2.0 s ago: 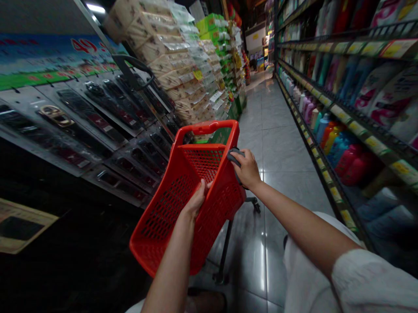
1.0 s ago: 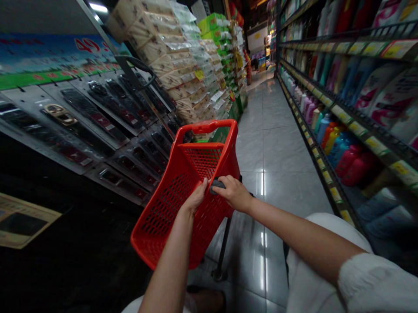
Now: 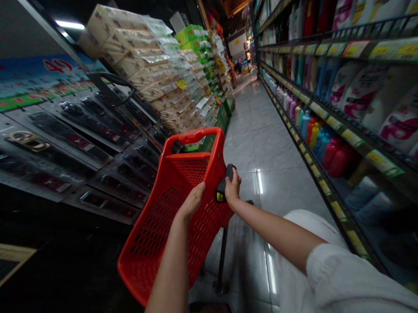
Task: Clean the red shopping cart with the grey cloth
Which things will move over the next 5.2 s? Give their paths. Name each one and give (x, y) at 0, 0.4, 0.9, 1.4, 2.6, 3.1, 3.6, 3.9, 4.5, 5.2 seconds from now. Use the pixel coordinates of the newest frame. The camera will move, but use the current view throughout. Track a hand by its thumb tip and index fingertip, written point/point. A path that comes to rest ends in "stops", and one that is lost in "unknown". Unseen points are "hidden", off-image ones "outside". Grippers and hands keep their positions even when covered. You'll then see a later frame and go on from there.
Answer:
grey cloth with yellow patch: (226, 181) (224, 173) (222, 168) (225, 175) (224, 193) (226, 201) (231, 211) (233, 205) (218, 185) (217, 185)
left hand: (207, 182)/(215, 183) (207, 182)/(215, 183) (206, 181)/(215, 182) (205, 181)/(214, 181) (199, 177)/(208, 182) (200, 176)/(209, 182) (200, 177)/(208, 181) (199, 176)/(208, 182) (198, 179)/(208, 181) (204, 176)/(214, 176)
right hand: (229, 177)/(233, 166) (225, 174)/(229, 159) (223, 170)/(224, 154) (227, 175)/(228, 161) (225, 193)/(228, 180) (228, 202)/(231, 190) (230, 205)/(231, 194) (232, 204)/(233, 193) (218, 186)/(219, 170) (216, 178)/(213, 169)

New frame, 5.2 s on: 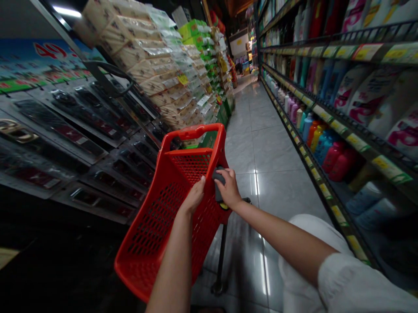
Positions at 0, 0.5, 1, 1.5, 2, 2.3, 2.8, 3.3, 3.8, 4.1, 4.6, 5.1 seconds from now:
grey cloth with yellow patch: (219, 185) (222, 178) (228, 190) (214, 195) (209, 199) (207, 201) (205, 203) (226, 193) (229, 182) (228, 196) (222, 195) (217, 197)
left hand: (208, 175)/(216, 176) (208, 176)/(216, 178) (206, 174)/(216, 176) (205, 174)/(214, 179) (203, 173)/(213, 179) (203, 172)/(212, 179) (202, 172)/(212, 177) (203, 173)/(213, 176) (204, 173)/(214, 176) (204, 172)/(214, 177) (204, 170)/(213, 174) (196, 199)/(200, 193)
right hand: (218, 178)/(216, 169) (220, 171)/(217, 165) (224, 181)/(222, 177) (211, 190)/(208, 185) (208, 200)/(202, 196) (206, 204)/(199, 201) (205, 212)/(196, 210) (221, 186)/(218, 182) (229, 181)/(232, 170) (229, 192)/(232, 178) (223, 195)/(228, 182) (217, 196)/(222, 181)

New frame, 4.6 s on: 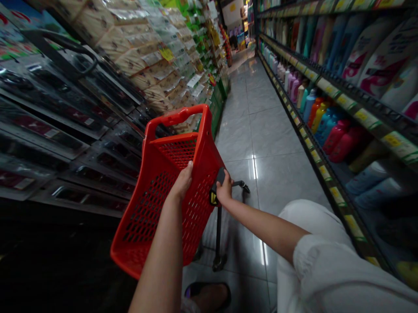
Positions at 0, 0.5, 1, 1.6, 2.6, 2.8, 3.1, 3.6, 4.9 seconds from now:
grey cloth with yellow patch: (217, 184) (212, 186) (197, 180) (195, 191) (206, 168) (205, 175) (205, 183) (190, 246) (189, 196)
left hand: (194, 160)/(206, 164) (186, 193)/(193, 184) (187, 188)/(195, 180) (175, 188)/(196, 186) (173, 187)/(195, 180) (174, 186)/(196, 180) (177, 200)/(192, 193) (161, 220)/(184, 209) (155, 216)/(182, 206)
right hand: (218, 184)/(223, 171) (212, 186)/(217, 170) (197, 180)/(188, 171) (196, 193)/(185, 184) (207, 160)/(203, 152) (202, 170)/(199, 163) (202, 182)/(198, 174) (185, 247)/(179, 236) (192, 202)/(182, 196)

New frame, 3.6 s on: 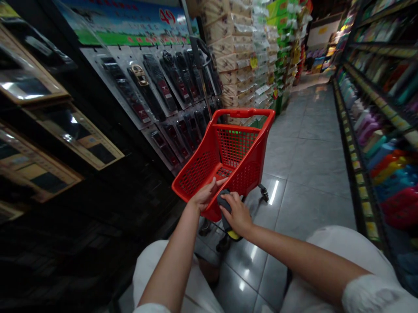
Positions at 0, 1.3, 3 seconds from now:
grey cloth with yellow patch: (225, 207) (237, 173) (254, 176)
left hand: (217, 177)/(232, 179) (211, 174)/(230, 177) (244, 164)/(246, 164)
right hand: (222, 206)/(220, 197) (238, 178)/(232, 171) (257, 172)/(264, 165)

